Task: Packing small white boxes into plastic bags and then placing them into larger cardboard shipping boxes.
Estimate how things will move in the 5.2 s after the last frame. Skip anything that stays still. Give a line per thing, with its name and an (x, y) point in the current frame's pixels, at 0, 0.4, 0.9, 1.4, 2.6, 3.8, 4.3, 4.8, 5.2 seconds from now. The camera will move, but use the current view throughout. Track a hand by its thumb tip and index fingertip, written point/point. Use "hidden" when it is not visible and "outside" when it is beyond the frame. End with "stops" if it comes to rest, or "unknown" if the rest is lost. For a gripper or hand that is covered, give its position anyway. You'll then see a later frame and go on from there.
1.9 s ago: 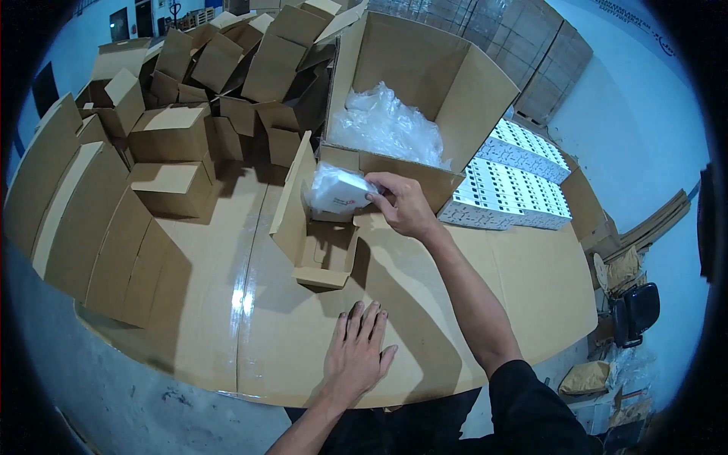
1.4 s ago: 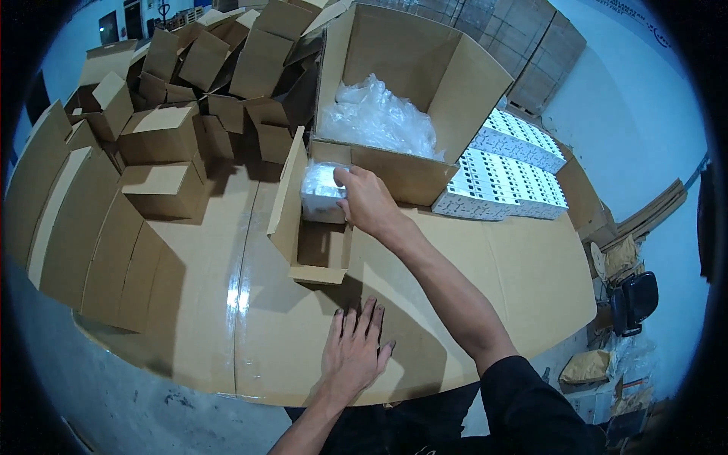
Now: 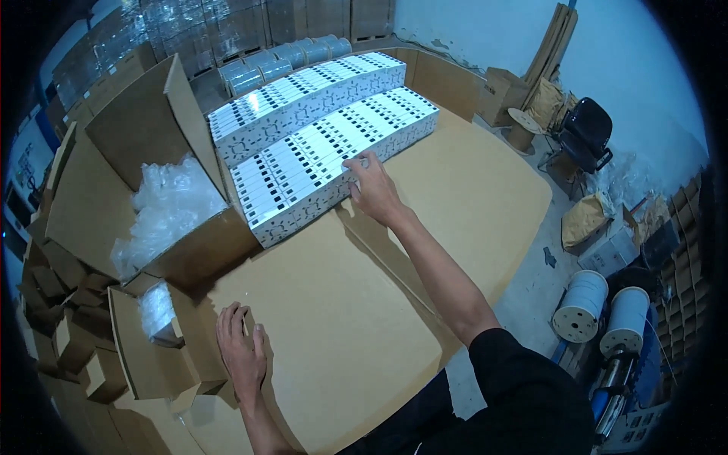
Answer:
small white box with red logo: (354, 179) (350, 188) (289, 262) (243, 304) stops
clear plastic bag: hidden hidden hidden hidden hidden hidden (132, 165) (197, 272) (274, 338)
left hand: (257, 329)/(245, 311) (255, 325)/(245, 309) (250, 316)/(240, 301) (237, 311)/(237, 302) (198, 282)/(190, 269) (146, 231)/(144, 224) (108, 172)/(104, 173) (166, 298)/(172, 295) (253, 366)/(267, 366)
right hand: (355, 187)/(349, 163) (364, 190)/(356, 176) (311, 259)/(301, 243) (271, 300)/(266, 289) (302, 295)/(283, 281) (300, 301)/(285, 288) (302, 301)/(286, 288) (291, 281)/(289, 268) (294, 328)/(302, 339)

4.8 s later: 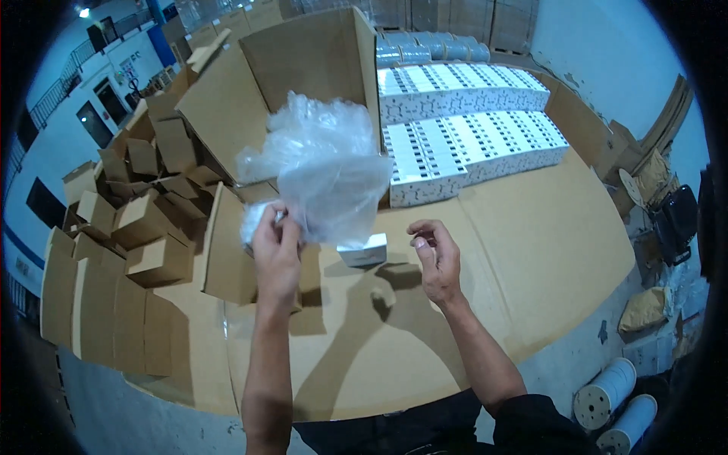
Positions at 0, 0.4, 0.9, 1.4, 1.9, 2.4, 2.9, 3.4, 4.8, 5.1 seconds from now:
small white box with red logo: (363, 250) (363, 250) (363, 250) (363, 250) (363, 250) (363, 250) (363, 250) (363, 250) (365, 248) (391, 210)
clear plastic bag: (333, 199) (368, 288) (354, 300) (367, 309) (363, 306) (372, 302) (368, 301) (356, 301) (363, 282) (368, 282)
left hand: (290, 211)/(297, 211) (333, 307)/(344, 312) (331, 299)/(342, 307) (340, 308)/(343, 318) (329, 301)/(312, 291) (377, 320)/(350, 299) (378, 318)/(348, 301) (380, 316)/(351, 290) (371, 306)/(348, 284) (374, 306)/(351, 285)
right hand: (413, 242)/(414, 230) (393, 286)/(394, 299) (383, 298)/(387, 304) (389, 289)/(390, 294) (395, 287)/(396, 292) (408, 270)/(407, 279) (373, 278)/(370, 258) (367, 285)/(366, 278) (385, 257)/(376, 231) (408, 225)/(417, 213)

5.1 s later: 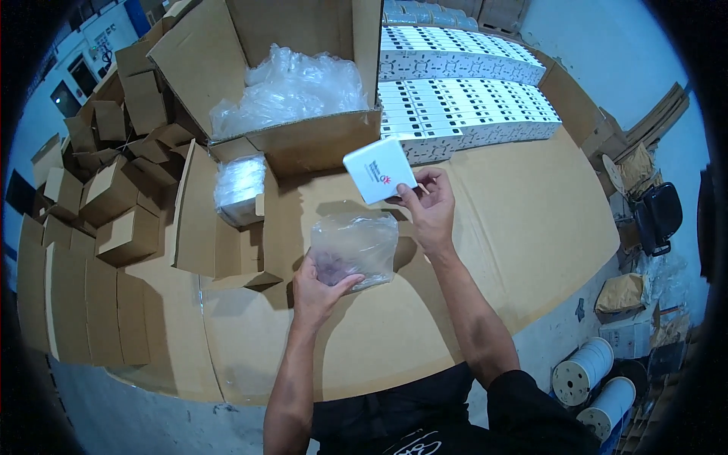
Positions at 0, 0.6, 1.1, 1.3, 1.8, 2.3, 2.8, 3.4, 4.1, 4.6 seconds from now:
small white box with red logo: (380, 171) (363, 203) (358, 230) (353, 238) (342, 246) (349, 244) (348, 234) (345, 240) (345, 240) (350, 236)
clear plastic bag: (354, 248) (353, 256) (356, 259) (353, 264) (346, 253) (350, 246) (347, 229) (343, 238) (343, 238) (348, 233)
left hand: (361, 275)/(336, 251) (360, 273)/(337, 248) (363, 274)/(338, 255) (342, 260)/(336, 249) (331, 245)/(325, 239) (315, 233)/(328, 231) (312, 233)/(315, 222) (337, 241)/(333, 228) (329, 233)/(324, 236) (351, 251)/(351, 237)
right hand: (400, 186)/(409, 174) (394, 197)/(403, 187) (381, 211)/(387, 203) (375, 217)/(379, 213) (371, 218)/(365, 211) (372, 211)/(359, 214) (367, 219)/(363, 191) (364, 238)/(356, 227) (371, 230)/(359, 217) (368, 236)/(361, 223)

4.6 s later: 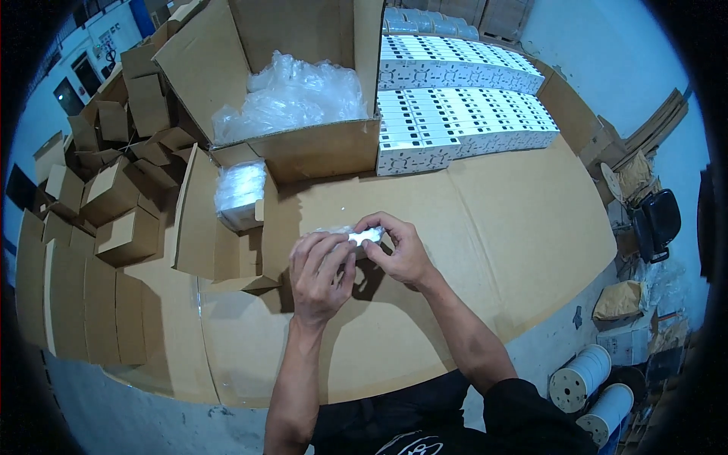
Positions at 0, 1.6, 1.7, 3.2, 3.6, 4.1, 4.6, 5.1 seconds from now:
small white box with red logo: (348, 242) (227, 214) (227, 214) (241, 221) stops
clear plastic bag: (346, 239) (225, 211) (224, 211) (239, 218) stops
small white box with red logo: hidden hidden hidden (433, 156) (433, 156) (434, 168) (391, 209) (337, 214)
right hand: (366, 242)/(359, 230) (267, 210)/(258, 195) (269, 208)/(261, 192) (359, 213)/(354, 192) (442, 167)/(445, 143) (451, 176)/(446, 157) (407, 215)/(402, 200) (360, 231)/(363, 214)

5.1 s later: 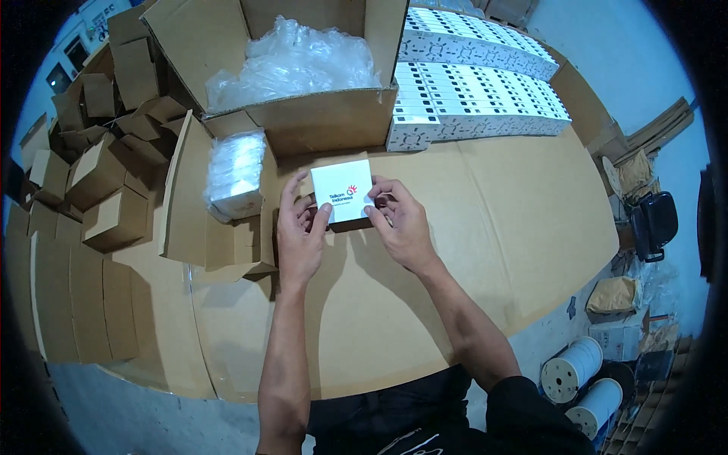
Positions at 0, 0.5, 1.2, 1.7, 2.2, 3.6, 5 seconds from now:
clear plastic bag: hidden hidden hidden hidden hidden (372, 274) (366, 258)
left hand: (327, 204)/(313, 178) (326, 216)/(314, 189) (318, 200)/(308, 173) (260, 52)/(248, 44) (239, 63)/(226, 60) (340, 259)/(334, 248) (319, 245)/(309, 227)
right hand: (368, 210)/(371, 192) (372, 210)/(376, 176) (391, 214)/(384, 193) (388, 217)/(383, 200) (386, 215)/(381, 200) (413, 231)/(390, 226) (391, 220)/(396, 213)

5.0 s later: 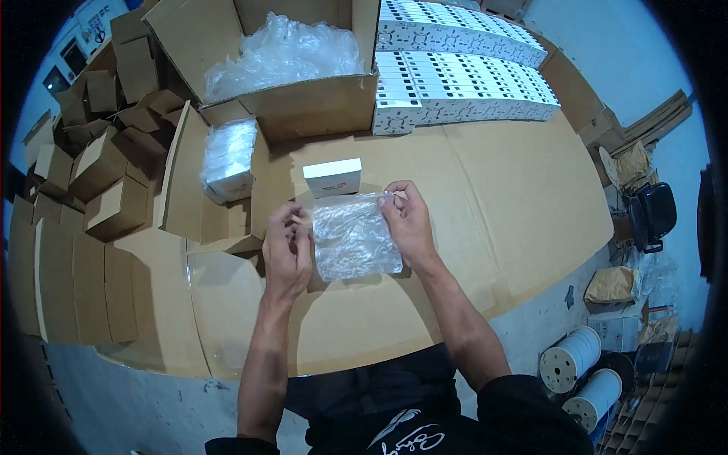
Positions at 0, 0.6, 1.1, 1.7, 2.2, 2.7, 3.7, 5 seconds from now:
clear plastic bag: (354, 237) (339, 218) (335, 228) (343, 237) (351, 232) (350, 234) (337, 236) (336, 216)
left hand: (308, 224)/(298, 207) (328, 231)/(328, 225) (312, 218)/(309, 214) (307, 218)/(309, 221) (347, 245)/(330, 219) (346, 242)/(330, 220) (344, 239)/(326, 219) (346, 244)/(313, 209)
right hand: (378, 201)/(382, 194) (378, 226)/(372, 190) (358, 219)/(353, 209) (364, 213)/(359, 220) (387, 199)/(379, 206) (367, 213)/(365, 195) (353, 225)/(356, 217) (364, 183)/(356, 153)

